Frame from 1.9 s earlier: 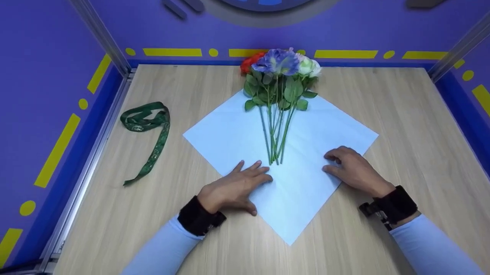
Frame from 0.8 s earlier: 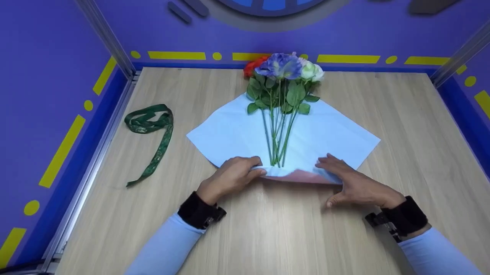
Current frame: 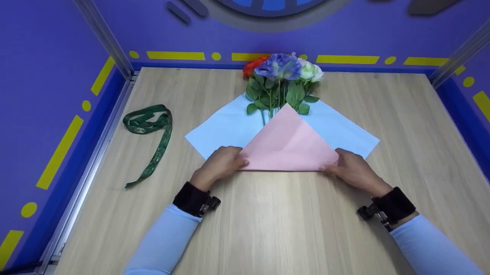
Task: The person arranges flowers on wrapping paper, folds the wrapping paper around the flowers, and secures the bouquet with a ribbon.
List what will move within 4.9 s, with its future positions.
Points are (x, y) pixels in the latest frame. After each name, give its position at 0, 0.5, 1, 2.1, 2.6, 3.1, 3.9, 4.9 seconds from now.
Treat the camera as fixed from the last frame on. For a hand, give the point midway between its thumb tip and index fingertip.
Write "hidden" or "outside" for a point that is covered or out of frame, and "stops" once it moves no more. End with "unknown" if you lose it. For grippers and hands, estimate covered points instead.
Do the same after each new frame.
left hand: (247, 165) (244, 164) (242, 164) (279, 188) (277, 190) unknown
right hand: (328, 164) (337, 168) (337, 166) (337, 167) (295, 191) (342, 185) (291, 191) (289, 188)

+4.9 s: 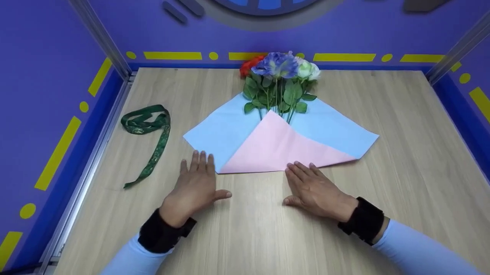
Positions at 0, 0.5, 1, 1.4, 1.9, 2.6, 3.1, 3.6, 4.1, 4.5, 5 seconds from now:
blue and pink wrapping paper: (280, 138) (279, 138) (279, 138) (278, 138) (278, 138) (280, 138) (280, 137) (283, 137) (289, 136) stops
left hand: (225, 180) (267, 178) (267, 179) (263, 181) (223, 150) (202, 132) (222, 140) (232, 150) (247, 139) (260, 134) (267, 134)
right hand: (288, 186) (284, 180) (283, 179) (266, 178) (260, 180) (260, 180) (260, 180) (263, 181) (262, 186) (262, 185) (266, 181)

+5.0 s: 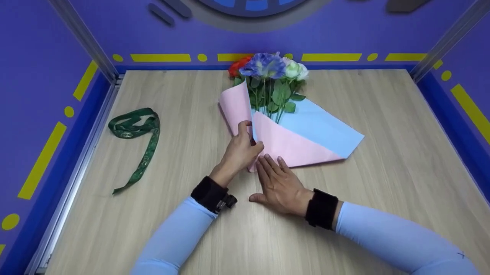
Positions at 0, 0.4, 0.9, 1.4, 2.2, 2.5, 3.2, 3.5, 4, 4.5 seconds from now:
left hand: (257, 135) (263, 133) (266, 135) (272, 138) (263, 151) (255, 166) (255, 169) (255, 168) (255, 169) (259, 174)
right hand: (257, 182) (256, 182) (260, 181) (259, 184) (286, 152) (290, 151) (289, 152) (288, 151) (281, 151) (266, 184)

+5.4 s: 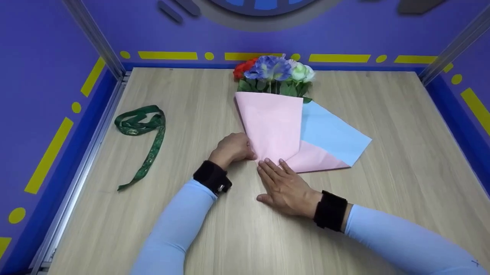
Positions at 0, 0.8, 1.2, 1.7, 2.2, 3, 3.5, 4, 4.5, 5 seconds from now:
left hand: (253, 159) (255, 166) (243, 148) (253, 155) (241, 139) (242, 128) (246, 127) (240, 117) (237, 111) (259, 164)

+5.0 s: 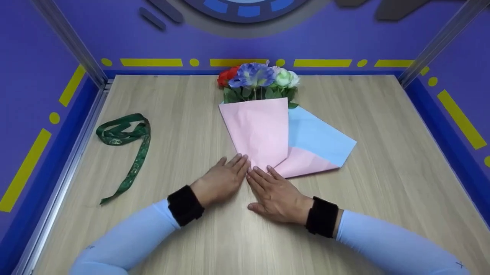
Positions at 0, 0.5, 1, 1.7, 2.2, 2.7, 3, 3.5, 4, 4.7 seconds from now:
left hand: (246, 171) (238, 160) (243, 159) (265, 184) stops

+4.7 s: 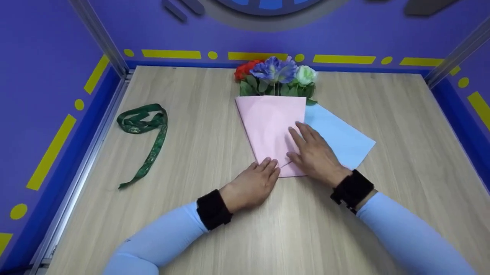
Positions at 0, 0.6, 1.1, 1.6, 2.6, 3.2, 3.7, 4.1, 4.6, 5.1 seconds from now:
blue and pink wrapping paper: (292, 137) (293, 138) (292, 138) (293, 137) (294, 138) (293, 137) (293, 135) (291, 136) (293, 132) (284, 129)
left hand: (277, 178) (278, 178) (279, 179) (278, 178) (278, 178) (278, 178) (278, 177) (278, 178) (283, 170) (284, 171)
right hand: (295, 141) (286, 116) (286, 128) (293, 134) (372, 144) (361, 149) (364, 131) (338, 146) (325, 144) (298, 147)

